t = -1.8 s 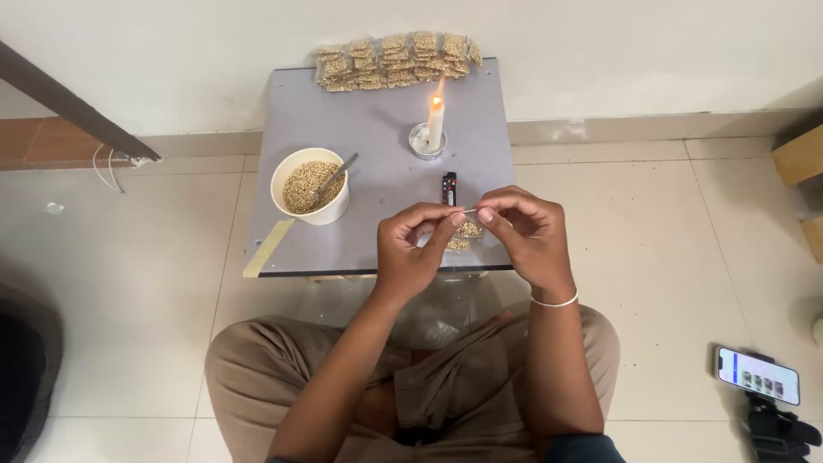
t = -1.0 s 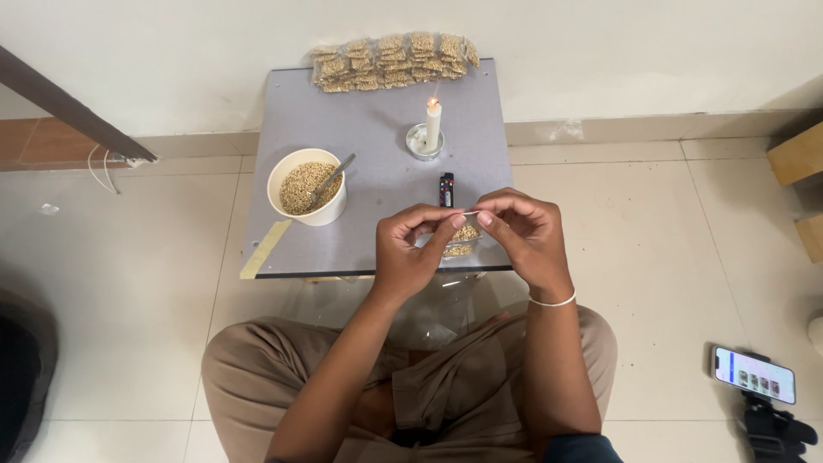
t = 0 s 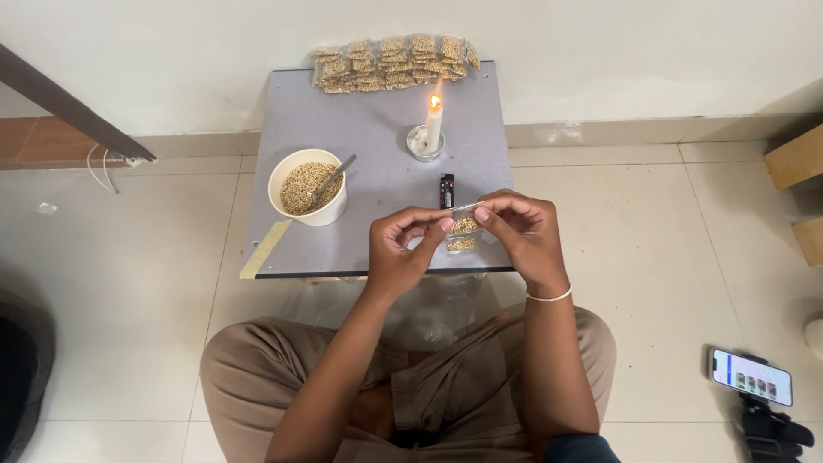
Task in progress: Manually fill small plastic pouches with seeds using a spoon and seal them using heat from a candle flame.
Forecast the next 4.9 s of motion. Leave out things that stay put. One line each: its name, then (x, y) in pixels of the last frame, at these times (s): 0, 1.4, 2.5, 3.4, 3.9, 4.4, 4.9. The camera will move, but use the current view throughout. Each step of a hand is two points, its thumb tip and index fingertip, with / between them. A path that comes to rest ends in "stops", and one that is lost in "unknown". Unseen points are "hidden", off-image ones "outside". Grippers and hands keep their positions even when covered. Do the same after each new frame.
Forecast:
clear plastic seed pouch strip: (462, 234) (446, 228) (431, 178) (455, 170) (472, 173) (469, 199) (474, 232)
left hand: (448, 225)/(450, 214) (434, 208)/(433, 204) (411, 144)/(414, 146) (441, 131)/(442, 132) (467, 145)/(466, 141) (462, 185)/(457, 181) (469, 226)/(461, 195)
right hand: (479, 214)/(476, 211) (467, 204)/(466, 205) (445, 137)/(444, 146) (478, 131)/(474, 134) (501, 145)/(498, 147) (492, 191)/(496, 162) (481, 221)/(480, 214)

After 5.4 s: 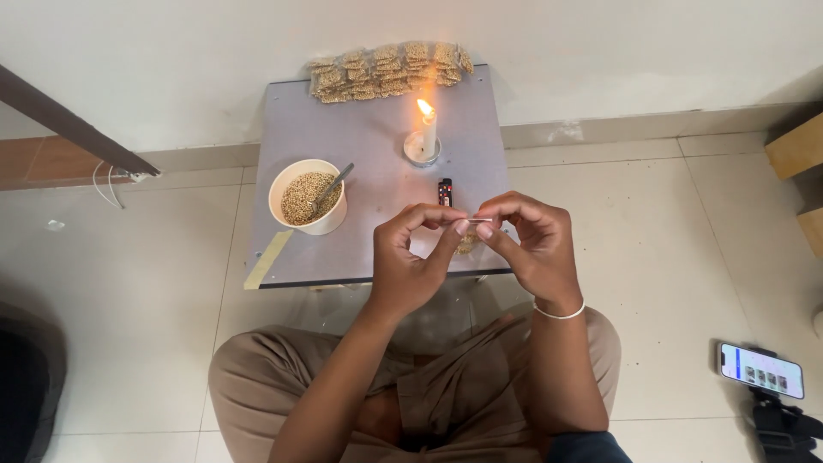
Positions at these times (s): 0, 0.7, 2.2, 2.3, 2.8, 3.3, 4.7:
clear plastic seed pouch strip: (469, 240) (469, 246) (430, 206) (433, 201) (426, 191) (438, 194) (427, 191)
left hand: (464, 225)/(460, 216) (460, 229)/(455, 212) (411, 167)/(412, 167) (409, 158)/(410, 160) (413, 156)/(412, 159) (420, 167)/(411, 143) (410, 153)/(411, 154)
right hand: (479, 228)/(480, 220) (485, 226)/(483, 220) (447, 164)/(444, 170) (444, 156)/(442, 159) (445, 151)/(446, 154) (450, 158)/(449, 159) (437, 147)/(437, 152)

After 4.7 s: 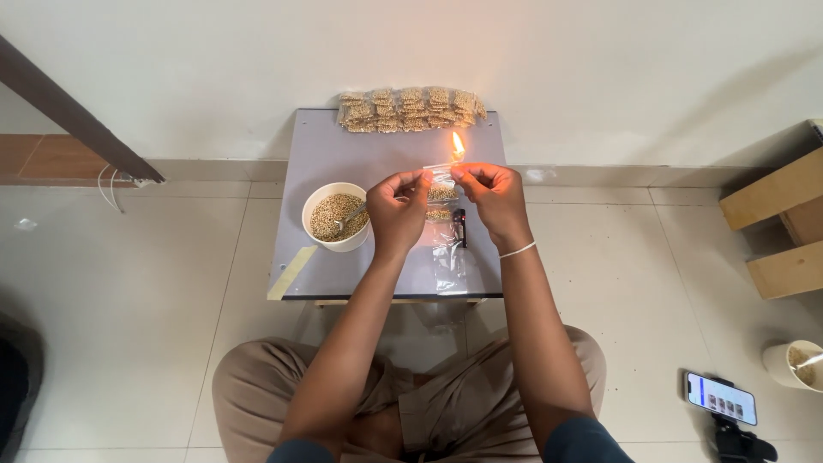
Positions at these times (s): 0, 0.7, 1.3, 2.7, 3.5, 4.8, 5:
clear plastic seed pouch strip: (441, 210) (447, 206) (458, 202) (495, 275) (467, 399) (429, 401) (424, 394)
left hand: (429, 174)/(428, 175) (430, 168)/(429, 166) (444, 163)/(443, 160) (488, 276)/(485, 250) (438, 388)/(442, 340) (429, 397)/(438, 371) (424, 397)/(428, 365)
right hand: (454, 171)/(452, 176) (459, 163)/(454, 167) (475, 159)/(469, 161) (519, 247)/(518, 226) (461, 388)/(452, 336) (414, 451)/(403, 435) (419, 458)/(411, 416)

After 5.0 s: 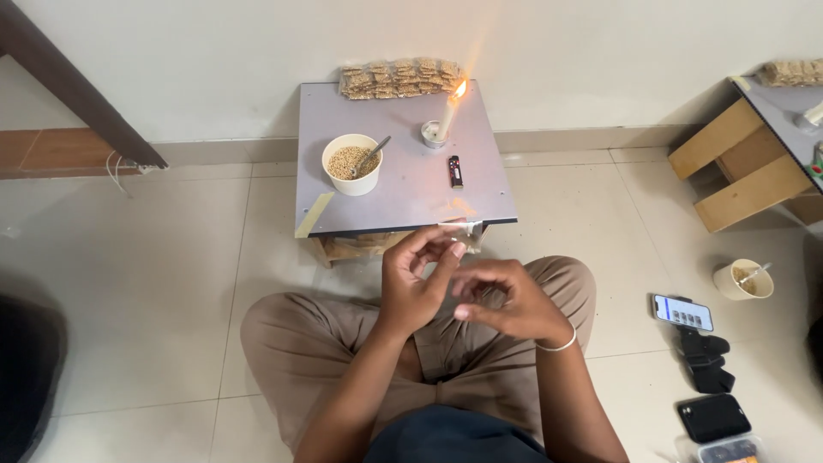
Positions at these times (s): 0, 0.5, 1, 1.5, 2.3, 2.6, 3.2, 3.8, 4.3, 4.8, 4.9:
clear plastic seed pouch strip: (459, 248) (423, 251) (385, 252) (373, 260) (377, 248) (379, 245) (376, 236) stops
metal spoon: (369, 156) (369, 156) (369, 156) (379, 148) (382, 146) (382, 134) stops
left hand: (460, 250)/(461, 227) (434, 246)/(436, 229) (382, 217)/(377, 210) (358, 211)/(359, 205) (361, 187)/(362, 183) (362, 184)/(360, 180) (358, 176)/(358, 175) (353, 167)/(358, 172) (355, 174)/(359, 176) stops
right hand: (455, 314)/(446, 283) (438, 272)/(434, 263) (400, 160)/(400, 158) (394, 134)/(395, 134) (405, 124)/(404, 133) (400, 114)/(398, 121) (393, 112)/(392, 121) stops

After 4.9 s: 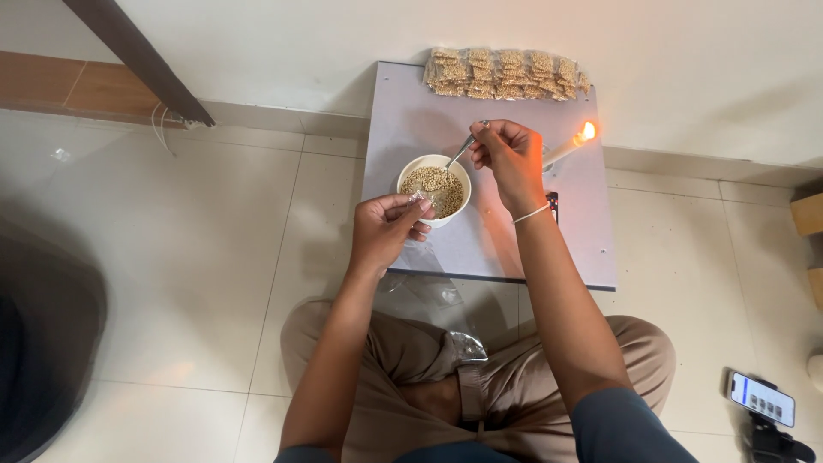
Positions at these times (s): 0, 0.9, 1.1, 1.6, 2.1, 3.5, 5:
clear plastic seed pouch strip: (433, 279) (435, 279) (435, 278) (437, 279) (439, 290) (510, 321) outside
metal spoon: (457, 156) (460, 158) (457, 160) (453, 164) (448, 177) hidden (448, 195)
left hand: (424, 203)/(427, 203) (425, 205)/(425, 200) (426, 204)/(425, 199) (426, 195)/(428, 190) (429, 191)/(434, 185) (539, 254)/(543, 226) outside/(599, 447)
right hand: (478, 126)/(475, 136) (484, 127)/(479, 134) (476, 129)/(472, 140) (470, 133)/(466, 139) (458, 152)/(456, 151) (501, 215)/(503, 192) (612, 452)/(595, 440)

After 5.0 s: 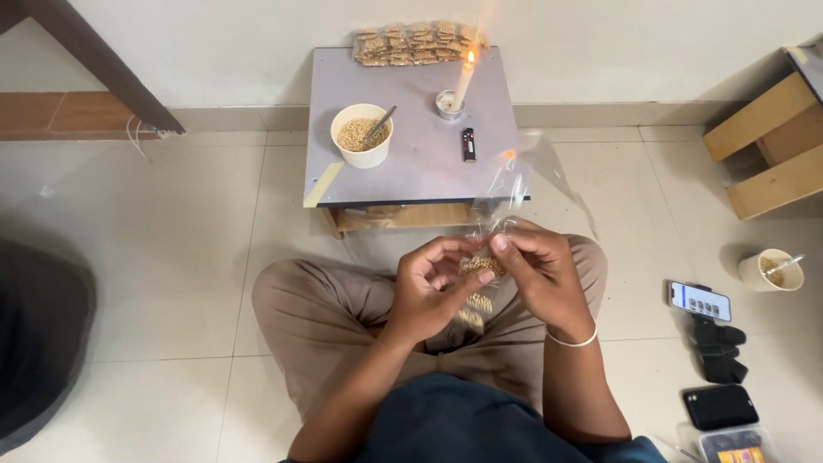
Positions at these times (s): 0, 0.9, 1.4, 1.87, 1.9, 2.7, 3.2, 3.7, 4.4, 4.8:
clear plastic seed pouch strip: (485, 261) (478, 227) (464, 157) (468, 140) (467, 139) (479, 141) stops
left hand: (487, 274)/(484, 250) (466, 228)/(470, 219) (452, 149)/(457, 140) (454, 122)/(437, 103) (455, 122)/(439, 104) (466, 132)/(469, 119) (471, 130)/(470, 114) (474, 130)/(476, 112) (474, 127)/(474, 116) (478, 134)/(479, 127)
right hand: (490, 246)/(476, 240) (484, 210)/(478, 195) (473, 152)/(469, 138) (474, 131)/(470, 119) (474, 131)/(470, 119) (490, 131)/(495, 114) (491, 132)/(492, 119) (492, 134)/(494, 120) (492, 125)/(493, 113) (488, 131)/(493, 125)

